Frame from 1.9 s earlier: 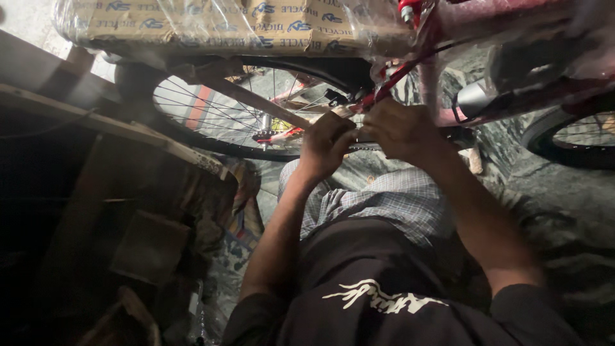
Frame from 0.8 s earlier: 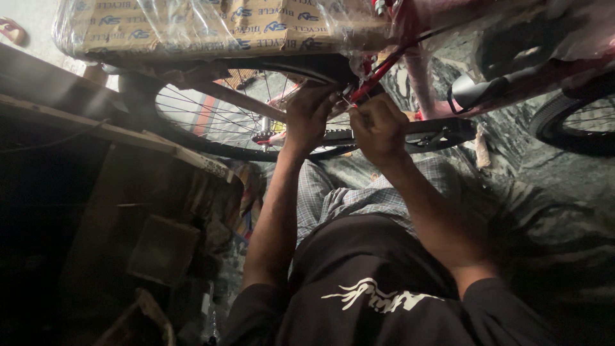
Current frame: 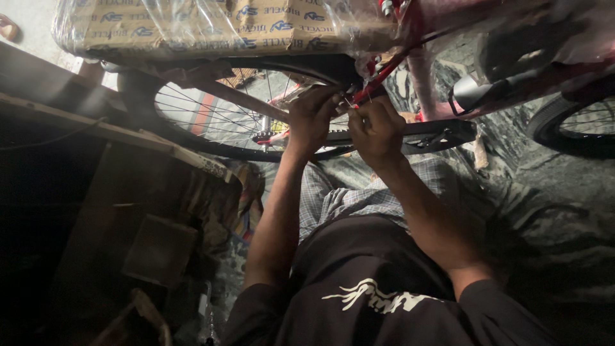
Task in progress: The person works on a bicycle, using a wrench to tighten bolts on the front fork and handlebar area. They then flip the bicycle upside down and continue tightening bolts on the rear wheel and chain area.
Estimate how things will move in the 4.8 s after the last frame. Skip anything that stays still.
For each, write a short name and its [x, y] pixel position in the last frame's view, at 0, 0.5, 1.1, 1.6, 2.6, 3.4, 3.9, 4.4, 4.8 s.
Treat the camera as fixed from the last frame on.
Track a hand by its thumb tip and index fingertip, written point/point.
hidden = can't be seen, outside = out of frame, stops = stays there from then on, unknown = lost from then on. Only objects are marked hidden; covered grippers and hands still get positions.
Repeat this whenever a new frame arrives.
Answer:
left hand: [338, 96]/[339, 88] [337, 95]/[338, 88] [337, 96]/[338, 87] [336, 97]/[339, 89] [330, 101]/[336, 96] [330, 114]/[330, 111] [331, 112]/[330, 110] [328, 113]/[327, 108] [326, 119]/[322, 114]
right hand: [352, 111]/[360, 114] [351, 110]/[358, 113] [351, 112]/[357, 115] [345, 106]/[353, 110] [362, 141]/[364, 134] [375, 188]/[378, 184] [360, 197]/[366, 193] [387, 189]/[390, 191] [385, 202]/[386, 204]

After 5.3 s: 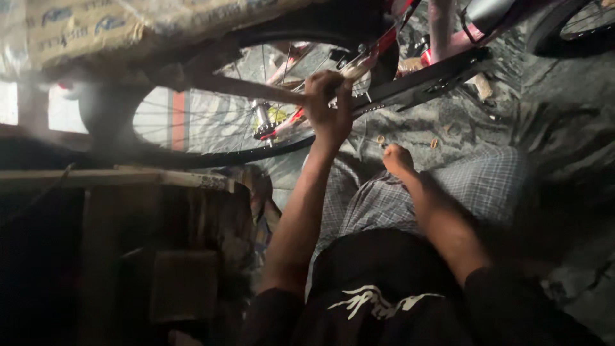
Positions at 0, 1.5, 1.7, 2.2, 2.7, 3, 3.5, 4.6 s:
metal pliers: [389, 149] [364, 151] [378, 154] [398, 199] [396, 164] [382, 146] [359, 77] [353, 76]
left hand: [348, 82]/[340, 77] [349, 83]/[342, 79] [347, 80]/[340, 77] [346, 75]/[335, 71] [351, 74]/[340, 68] [352, 79]/[347, 81] [359, 83]/[352, 87] [358, 56]/[336, 46]
right hand: [386, 152]/[386, 152] [368, 151]/[371, 147] [388, 154]/[389, 147] [391, 160]/[377, 161] [377, 171]/[372, 167] [371, 159]/[365, 146] [353, 108]/[345, 101] [347, 112]/[343, 101]

